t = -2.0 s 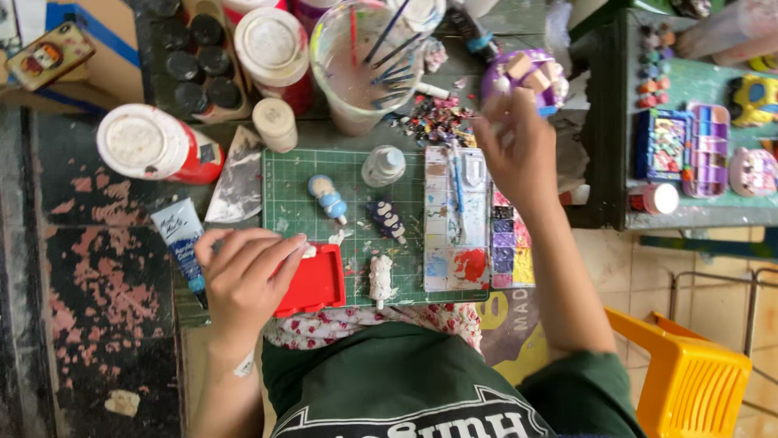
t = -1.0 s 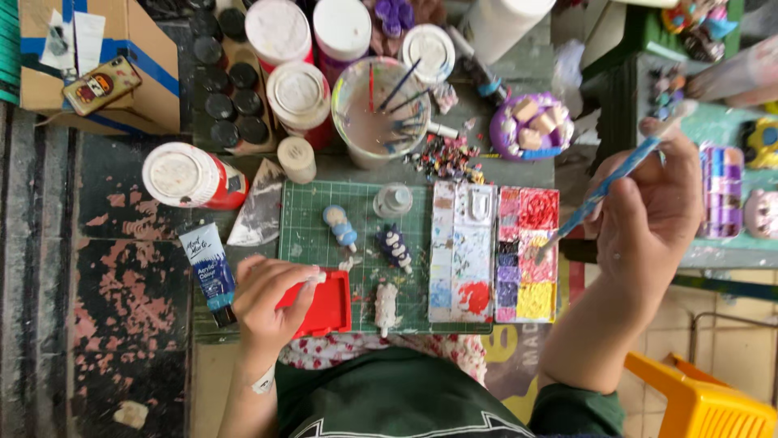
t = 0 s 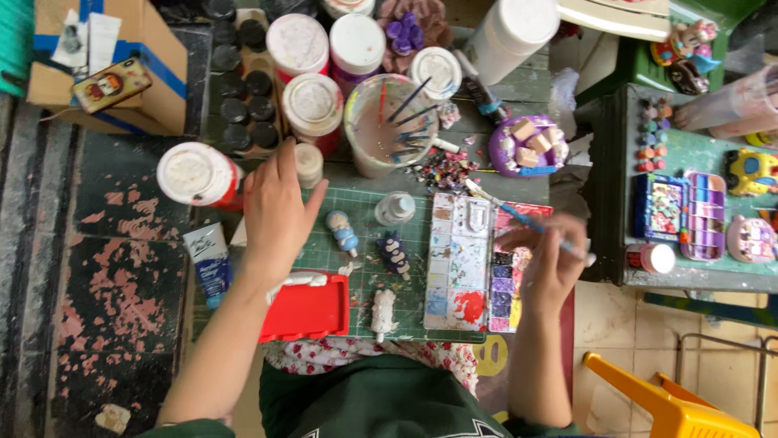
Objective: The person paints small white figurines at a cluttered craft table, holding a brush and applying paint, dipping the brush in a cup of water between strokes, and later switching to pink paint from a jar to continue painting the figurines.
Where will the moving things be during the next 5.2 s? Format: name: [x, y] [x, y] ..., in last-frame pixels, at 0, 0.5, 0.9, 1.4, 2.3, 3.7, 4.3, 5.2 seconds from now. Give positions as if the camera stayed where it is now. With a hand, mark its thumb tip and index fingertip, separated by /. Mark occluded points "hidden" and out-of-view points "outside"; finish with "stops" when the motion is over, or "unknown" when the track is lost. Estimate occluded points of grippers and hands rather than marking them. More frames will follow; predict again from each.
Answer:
blue paintbrush: [529, 223] [467, 305] [452, 302] [450, 306] [492, 230] [537, 219] [466, 139] [459, 313]
small white paint jar: [306, 169] [397, 317] [411, 330] [407, 336] [429, 277] [358, 262] [354, 278] [366, 258]
small white jar lid: [305, 159] [416, 325] [427, 335] [421, 340] [446, 266] [474, 242] [421, 166] [426, 158]
left hand: [319, 181]/[292, 139] [392, 337]/[414, 301] [414, 348]/[409, 312] [410, 360]/[404, 354] [432, 300]/[424, 279] [358, 285]/[360, 255] [369, 293]/[361, 258] [361, 273]/[374, 237]
right hand: [551, 233]/[543, 225] [413, 353]/[451, 335] [410, 335]/[434, 327] [405, 355]/[429, 333] [451, 285]/[477, 266] [467, 256]/[503, 240] [415, 185]/[432, 146] [472, 315]/[480, 312]

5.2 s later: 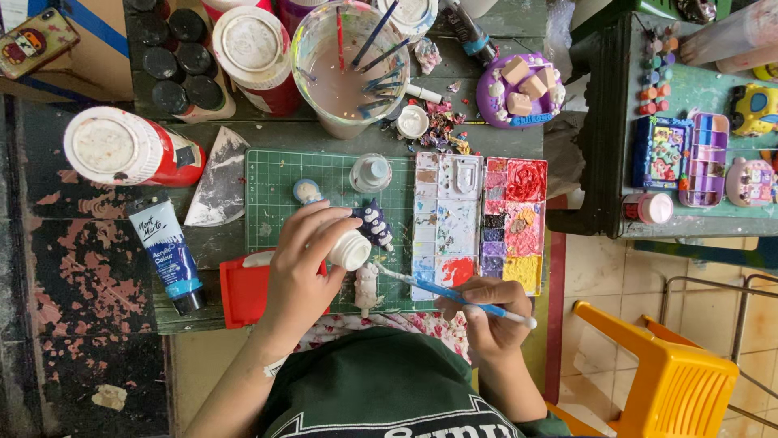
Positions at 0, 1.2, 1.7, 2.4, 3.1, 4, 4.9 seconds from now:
blue paintbrush: [453, 296] [417, 276] [434, 264] [467, 285] [479, 297] [467, 300] [483, 276]
small white paint jar: [344, 248] [346, 239] [342, 244] [341, 271] [332, 335] [327, 338] [325, 337]
left hand: [345, 259]/[354, 220] [336, 253]/[362, 213] [335, 249]/[364, 225] [334, 278]/[353, 246] [336, 334]/[336, 317] [337, 340]/[332, 316] [332, 341]/[328, 317]
right hand: [468, 297]/[477, 292] [431, 297]/[424, 280] [448, 267]/[436, 263] [500, 290]/[489, 283] [499, 308]/[498, 305] [485, 307]/[485, 304] [498, 288]/[500, 285]

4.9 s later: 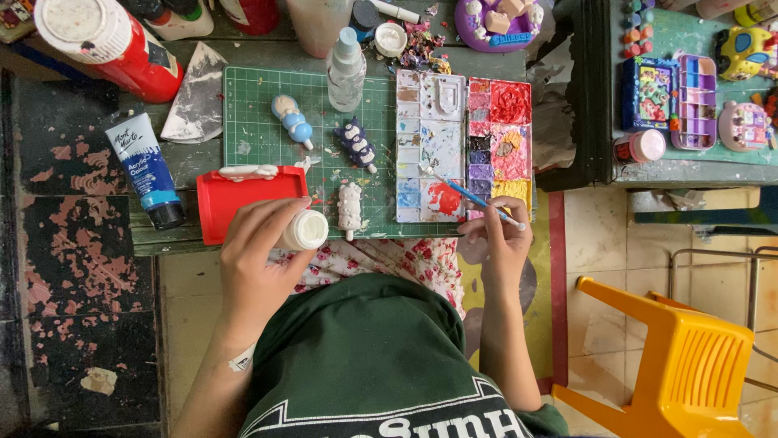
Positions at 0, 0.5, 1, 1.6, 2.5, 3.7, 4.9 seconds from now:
blue paintbrush: [473, 197] [471, 222] [464, 230] [461, 229] [460, 230] [466, 233] [447, 249]
left hand: [311, 242]/[303, 200] [313, 243]/[304, 201] [313, 243]/[305, 201] [313, 244]/[304, 202] [310, 244]/[304, 204] [308, 237]/[297, 197] [330, 240]/[307, 205]
right hand: [489, 208]/[490, 205] [491, 226]/[491, 224] [479, 233]/[480, 229] [472, 236]/[475, 231] [475, 242]/[478, 236] [478, 244]/[480, 238] [455, 265]/[466, 265]

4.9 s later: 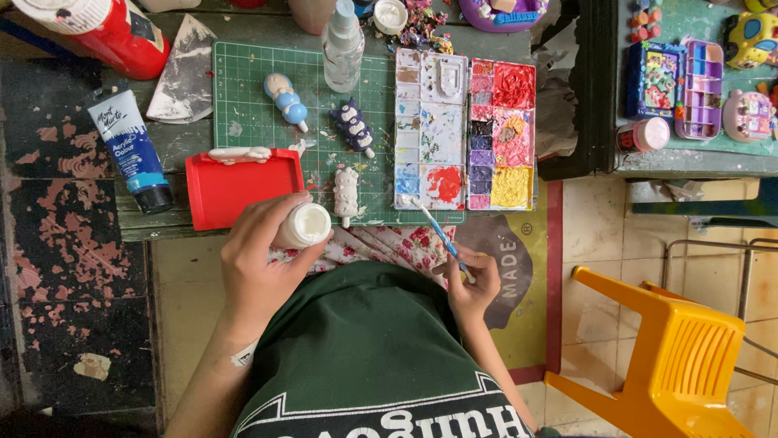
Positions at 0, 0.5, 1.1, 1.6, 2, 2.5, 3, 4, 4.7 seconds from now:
blue paintbrush: [445, 241] [438, 237] [438, 240] [457, 245] [452, 241] [470, 242] [453, 236] [432, 252] [438, 256]
small white paint jar: [303, 226] [302, 224] [303, 221] [307, 219] [301, 217] [298, 216] [293, 217] [351, 228] [349, 227]
left hand: [325, 231]/[300, 194] [323, 229]/[300, 191] [324, 225]/[303, 188] [326, 224]/[305, 187] [320, 222]/[299, 183] [317, 221]/[296, 183] [314, 221]/[290, 184] [364, 241]/[351, 200] [354, 241]/[346, 198]
right hand: [452, 257]/[463, 257] [446, 257]/[455, 259] [448, 261]/[456, 264] [462, 263]/[473, 263] [462, 261]/[473, 260] [480, 259]/[490, 254] [468, 254]/[477, 249] [452, 266]/[459, 260] [465, 275]/[477, 269]

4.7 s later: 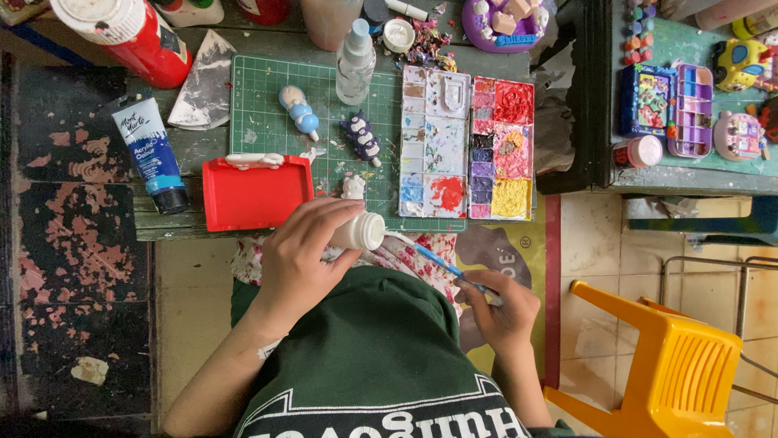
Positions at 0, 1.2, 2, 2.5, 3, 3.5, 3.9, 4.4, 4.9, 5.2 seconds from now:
blue paintbrush: [440, 263] [448, 257] [450, 257] [513, 231] [441, 8] [436, 62] [463, 109] [473, 111] [457, 99] [435, 104]
small white paint jar: [357, 231] [363, 236] [361, 236] [298, 213] [297, 171] [305, 127] [367, 117] [367, 111] [362, 125] [367, 100]
small white jar lid: [399, 35] [399, 35] [399, 35] [399, 35] [399, 35] [409, 54] [403, 85] [410, 87] [396, 98] [391, 93]
left hand: [361, 246]/[355, 204] [369, 256]/[367, 206] [357, 252]/[365, 211] [318, 235]/[293, 189] [315, 189]/[287, 143] [326, 146]/[290, 91] [375, 146]/[364, 86] [378, 138]/[368, 74] [379, 138]/[379, 107] [349, 122]/[368, 73]
right hand: [465, 282]/[477, 276] [478, 268]/[475, 263] [478, 272]/[484, 265] [530, 249]/[538, 247] [404, 62]/[434, 28] [410, 88]/[426, 26] [404, 125]/[414, 33] [419, 128]/[424, 58] [408, 126]/[403, 65] [394, 130]/[423, 96]

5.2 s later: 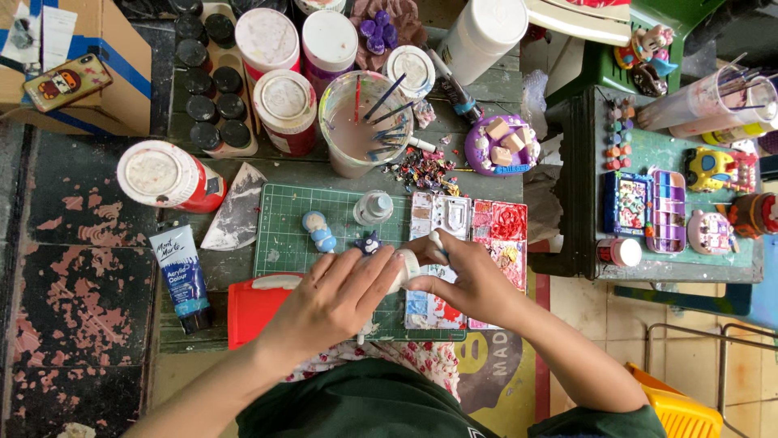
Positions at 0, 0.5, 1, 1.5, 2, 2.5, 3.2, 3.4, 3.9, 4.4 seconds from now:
blue paintbrush: [441, 248] [441, 263] [492, 201] [476, 212] [448, 222] [445, 221] stops
small white paint jar: [387, 273] [385, 280] [303, 237] [305, 179] stops
small white jar lid: [407, 266] [407, 277] [310, 225] [306, 173] stops
left hand: [369, 285]/[389, 254] [386, 298]/[389, 269] [323, 254]/[285, 215] [320, 190]/[298, 153] [319, 205]/[290, 154] [458, 322]/[449, 243] [359, 250]/[374, 222] [354, 236]/[361, 208] [246, 195]/[262, 184] [160, 198]/[175, 177]
right hand: [407, 288]/[433, 258] [411, 293]/[415, 264] [522, 145]/[505, 180] [489, 174]/[486, 194] [445, 202]/[464, 177] [519, 241]/[459, 207] [571, 319]/[571, 295] [603, 311]/[623, 296] [447, 128]/[448, 114] [340, 117]/[336, 107]

